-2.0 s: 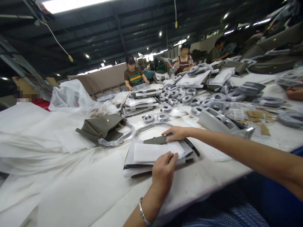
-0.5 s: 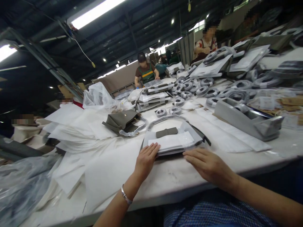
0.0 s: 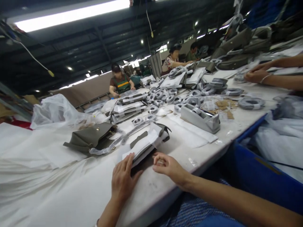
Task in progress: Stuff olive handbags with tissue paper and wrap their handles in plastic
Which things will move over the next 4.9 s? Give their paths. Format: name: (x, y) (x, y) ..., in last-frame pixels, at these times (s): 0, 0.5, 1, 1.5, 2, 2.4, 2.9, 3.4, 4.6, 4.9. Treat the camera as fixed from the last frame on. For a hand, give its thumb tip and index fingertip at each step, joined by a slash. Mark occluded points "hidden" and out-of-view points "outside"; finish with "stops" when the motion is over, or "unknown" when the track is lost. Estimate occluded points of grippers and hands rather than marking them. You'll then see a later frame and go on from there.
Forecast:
olive handbag wrapped in white padding: (142, 144) (141, 139) (140, 138) (139, 137) (151, 135) (164, 144) stops
white tissue paper strip: (185, 134) (188, 132) (181, 136) (170, 163) (154, 159) (149, 150) (146, 144) (138, 142) (144, 155) (147, 157)
left hand: (138, 167)/(133, 154) (133, 160)/(130, 149) (131, 158)/(125, 148) (130, 156)/(124, 146) (146, 154)/(145, 144) (161, 162)/(164, 155) (162, 161)/(165, 155) (161, 161)/(164, 155) (156, 165)/(155, 156) (159, 165)/(156, 155)
right hand: (151, 168)/(154, 165) (191, 129)/(187, 128) (182, 141)/(182, 143) (164, 167)/(161, 150) (158, 161)/(151, 158) (147, 135)/(146, 135) (139, 137)/(141, 136) (132, 133)/(134, 132) (162, 157)/(154, 161) (158, 147)/(154, 148)

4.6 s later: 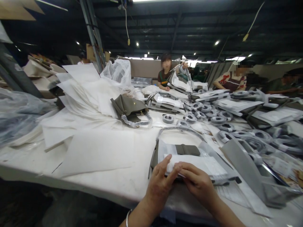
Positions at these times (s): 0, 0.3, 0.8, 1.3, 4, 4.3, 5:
olive handbag wrapped in white padding: (189, 161) (189, 161) (186, 160) (188, 161) (188, 153) stops
white tissue paper strip: (171, 158) (173, 162) (170, 162) (171, 164) hidden (177, 163) (174, 197)
right hand: (185, 173)/(175, 170) (187, 161)/(181, 158) (169, 148)/(167, 151) (181, 166)/(173, 161) unknown

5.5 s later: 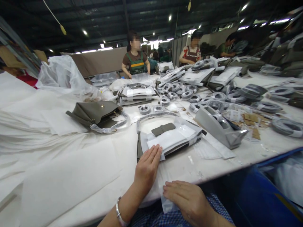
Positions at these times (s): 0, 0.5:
white tissue paper strip: (166, 186) (159, 156)
right hand: (176, 197)/(164, 196) (162, 150)/(156, 153)

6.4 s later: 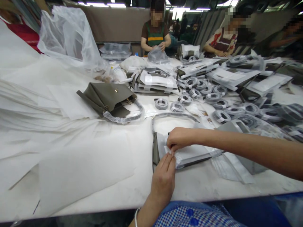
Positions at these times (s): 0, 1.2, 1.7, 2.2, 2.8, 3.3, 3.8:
olive handbag wrapped in white padding: (185, 148) (261, 125) (261, 125) (203, 144) (187, 146) (198, 146) (212, 151)
white tissue paper strip: (173, 155) hidden hidden (173, 149) (171, 149) (168, 148) (172, 153)

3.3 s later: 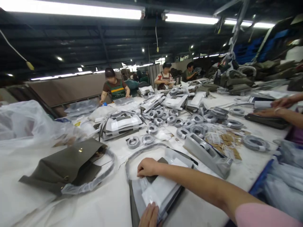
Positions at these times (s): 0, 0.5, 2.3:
olive handbag wrapped in white padding: (159, 186) (167, 188) (185, 161)
white tissue paper strip: (150, 195) (152, 203) hidden
right hand: (138, 177)/(140, 174) (179, 159)/(177, 151) (179, 126)/(183, 135)

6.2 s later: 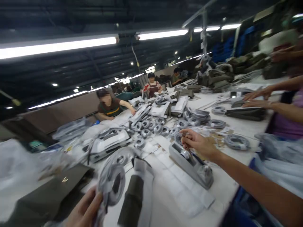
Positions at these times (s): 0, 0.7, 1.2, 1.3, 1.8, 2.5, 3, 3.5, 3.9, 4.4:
right hand: (183, 136)/(181, 136) (104, 198)/(108, 195) unknown

